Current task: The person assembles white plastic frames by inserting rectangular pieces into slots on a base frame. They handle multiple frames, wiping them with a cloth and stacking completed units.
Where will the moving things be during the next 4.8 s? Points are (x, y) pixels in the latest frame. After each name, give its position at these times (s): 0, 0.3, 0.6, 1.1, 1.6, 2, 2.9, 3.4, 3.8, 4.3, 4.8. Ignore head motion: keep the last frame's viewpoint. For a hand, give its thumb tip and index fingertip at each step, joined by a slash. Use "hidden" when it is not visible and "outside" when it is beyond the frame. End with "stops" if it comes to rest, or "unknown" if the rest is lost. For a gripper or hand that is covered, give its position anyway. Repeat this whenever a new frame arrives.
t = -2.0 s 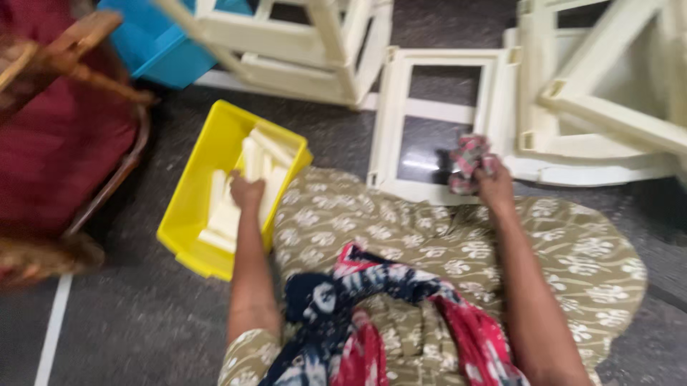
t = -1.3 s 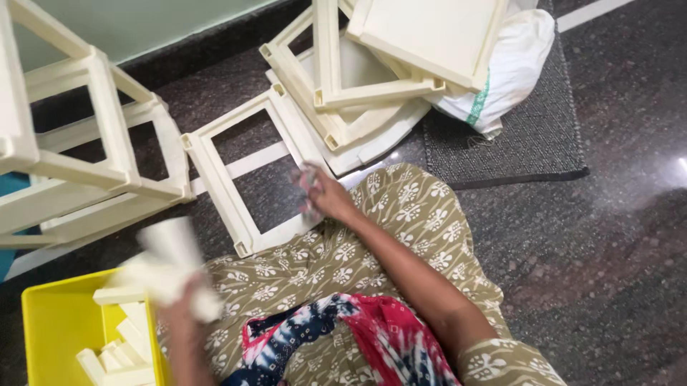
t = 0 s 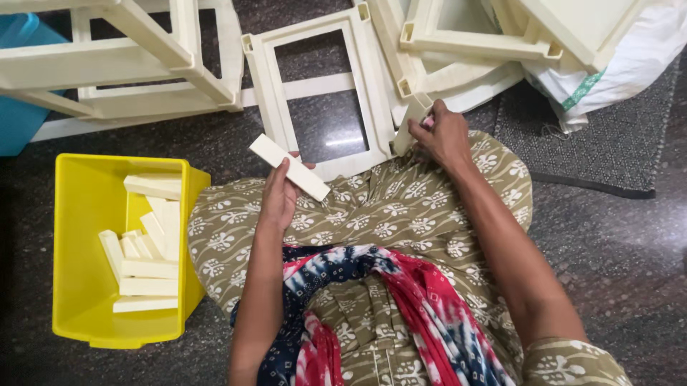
pink and grey checked cloth: (427, 122) (426, 124) (420, 104) (409, 69) (398, 34) (349, 62) (377, 36) (369, 33) (366, 48) (389, 139) (388, 141)
white rectangular plastic post: (412, 123) (410, 124) (405, 130) (406, 139) outside (345, 20) outside outside outside outside outside
white rectangular plastic post: (290, 167) (290, 165) (250, 160) (257, 164) (276, 147) (285, 140) (273, 128) (272, 122) (262, 109) (220, 23) (221, 15)
left hand: (283, 161)/(296, 154) (291, 163)/(295, 152) (268, 155)/(257, 147) (275, 158)/(264, 151) (282, 145)/(286, 146) (295, 144)/(294, 146) (285, 136)/(284, 143) (286, 136)/(289, 144) (281, 126)/(277, 122) (237, 37)/(230, 46) (234, 33)/(228, 40)
right hand: (410, 123)/(429, 117) (407, 122)/(427, 119) (398, 133)/(418, 150) (405, 143)/(428, 159) (403, 1)/(401, 22) (351, 27)/(362, 44) outside outside outside (363, 101)/(372, 83) (364, 109)/(370, 91)

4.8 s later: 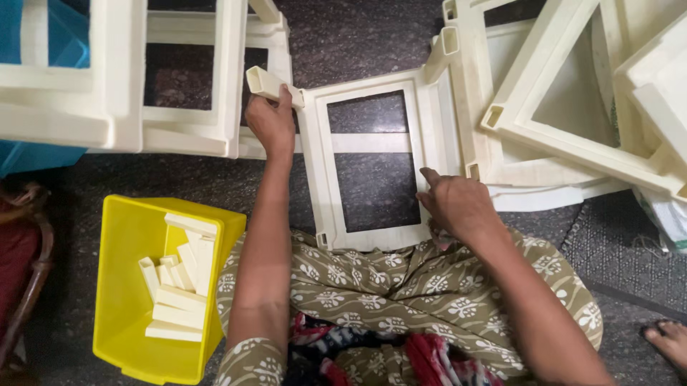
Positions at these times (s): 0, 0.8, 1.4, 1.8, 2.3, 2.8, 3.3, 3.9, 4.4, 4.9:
pink and grey checked cloth: (440, 236) (439, 239) (466, 233) (459, 244) (452, 239) (396, 331) (478, 242) (476, 244) (467, 240) (469, 242)
white rectangular plastic post: (274, 87) (284, 87) (287, 101) stops
white rectangular plastic post: hidden hidden hidden hidden (187, 243) (323, 301) (307, 227) (305, 220) (309, 225) (321, 228)
white rectangular plastic post: hidden hidden hidden hidden (203, 254) (351, 313) (495, 208) (492, 208) (476, 202) (477, 206)
left hand: (286, 87)/(278, 92) (298, 88)/(289, 98) (207, 233)/(192, 224) (236, 243)/(214, 234) (208, 254)/(194, 246) (342, 317)/(340, 285) (294, 232)/(295, 223) (303, 228)/(284, 220) (313, 235)/(296, 230) (326, 234)/(310, 232)
right hand: (419, 196)/(428, 170) (414, 202)/(421, 176) (444, 198)/(453, 174) (445, 213)/(453, 186) (443, 204)/(452, 180) (380, 300)/(371, 264) (502, 212)/(514, 200) (492, 212)/(516, 213) (467, 210)/(490, 205) (470, 215)/(493, 209)

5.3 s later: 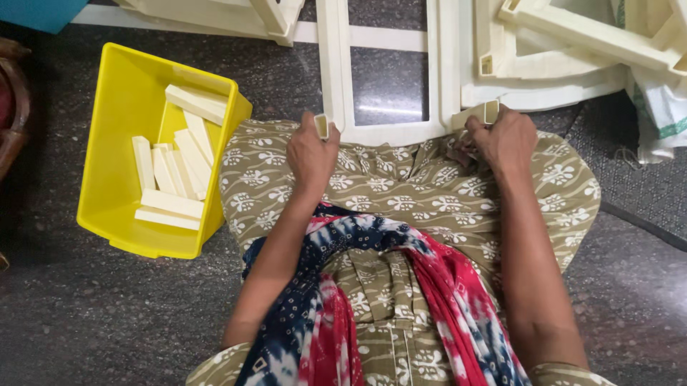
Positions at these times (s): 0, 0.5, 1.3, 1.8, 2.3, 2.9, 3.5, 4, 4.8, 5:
pink and grey checked cloth: (462, 150) (459, 150) (450, 156) (425, 152) (434, 151) (449, 139) (529, 85) (579, 63) (682, 236) (663, 262)
white plastic base frame: (389, 60) (389, 60) (380, 57) (367, 47) (373, 44) stops
white plastic open frame: (596, 24) (596, 24) (596, 24) (596, 24) (596, 24) (596, 24) outside hidden hidden hidden
white rectangular plastic post: (322, 127) (325, 119) (291, 91) stops
white rectangular plastic post: (476, 116) (472, 113) (452, 117) (428, 113) stops
left hand: (331, 125)/(316, 125) (335, 122)/(319, 118) (193, 149)/(175, 141) (211, 161)/(187, 162) (214, 163)/(200, 148) (217, 157)/(196, 143) (205, 136)/(188, 121) (284, 135)/(274, 117) (318, 170)/(314, 149) (324, 174)/(319, 155)
right hand: (470, 122)/(492, 119) (463, 121)/(488, 117) (445, 120)/(466, 120) (422, 123)/(437, 115) (431, 139)/(441, 124) (472, 107)/(477, 97) (551, 51)/(567, 31) (655, 16)/outside outside outside

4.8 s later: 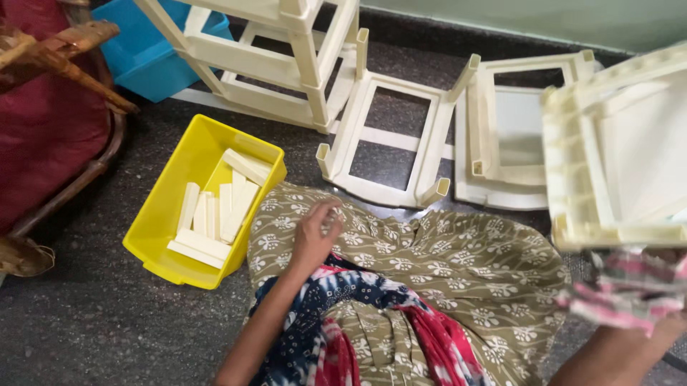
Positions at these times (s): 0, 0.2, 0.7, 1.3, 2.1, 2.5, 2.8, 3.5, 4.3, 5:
pink and grey checked cloth: (625, 292) (614, 313) (589, 346) (541, 274) (539, 284) (589, 319) (569, 303) (442, 244) (455, 193) (480, 193)
white plastic open frame: (628, 155) (613, 158) (637, 186) (607, 158) (588, 160) (509, 193) (460, 211) (443, 107) (409, 94) (409, 95)
left hand: (338, 219)/(337, 203) (342, 222)/(341, 207) (342, 225)/(342, 210) (336, 222)/(337, 208) (340, 215)/(341, 201) (328, 185)/(283, 122) (347, 200)/(352, 192) (385, 179)/(388, 168) (394, 162)/(389, 154) (357, 169)/(359, 169)
right hand: (621, 235)/(630, 216) (621, 257)/(633, 234) (606, 285)/(617, 256) (545, 219)/(555, 194) (539, 267)/(540, 233) (553, 333)/(514, 292) (576, 307)/(532, 262) (484, 184)/(481, 177) (469, 132)/(459, 131) (502, 157)/(505, 157)

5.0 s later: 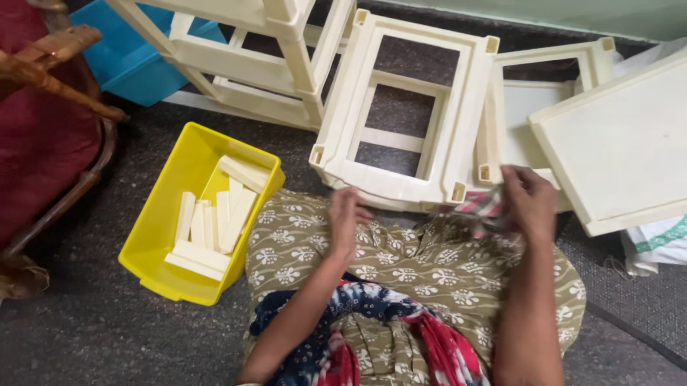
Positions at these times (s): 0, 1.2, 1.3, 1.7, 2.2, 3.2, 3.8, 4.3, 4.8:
pink and grey checked cloth: (483, 211) (459, 225) (458, 224) (459, 226) (458, 228) (370, 163) (406, 189) (395, 191) (375, 180)
left hand: (352, 191)/(355, 189) (305, 168)/(307, 157) (304, 166)/(307, 158) (309, 167)/(311, 156) (327, 173)/(328, 165) (332, 173)/(339, 165) (334, 177)/(339, 171) (338, 179)/(342, 173) (337, 182)/(339, 170)
right hand: (506, 174)/(508, 173) (452, 189)/(449, 187) (453, 191)/(449, 190) (453, 191)/(451, 190) (464, 186)/(457, 188) (348, 180)/(359, 154) (387, 199)/(402, 158) (373, 203)/(398, 162) (369, 208)/(364, 188)

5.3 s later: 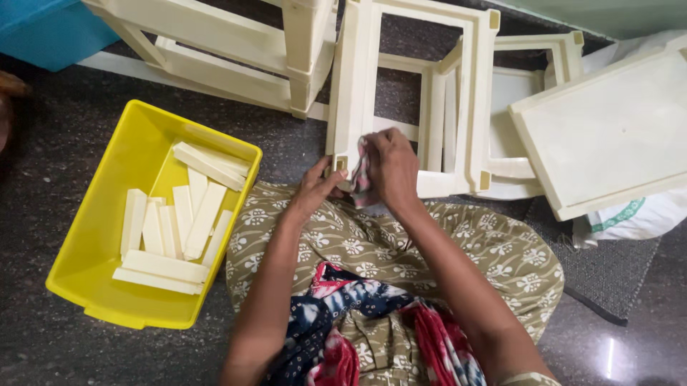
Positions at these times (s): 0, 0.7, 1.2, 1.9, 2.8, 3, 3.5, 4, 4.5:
pink and grey checked cloth: (366, 175) (394, 236) (353, 91) (371, 1) (470, 44) (474, 80) (467, 164) (419, 191) (360, 177)
right hand: (368, 145)/(368, 139) (391, 214)/(385, 212) (329, 138)/(329, 109) (343, 25)/outside (480, 50)/(488, 27) (487, 88)/(491, 66) (478, 177)/(482, 155) (409, 211)/(432, 175) (378, 210)/(363, 183)

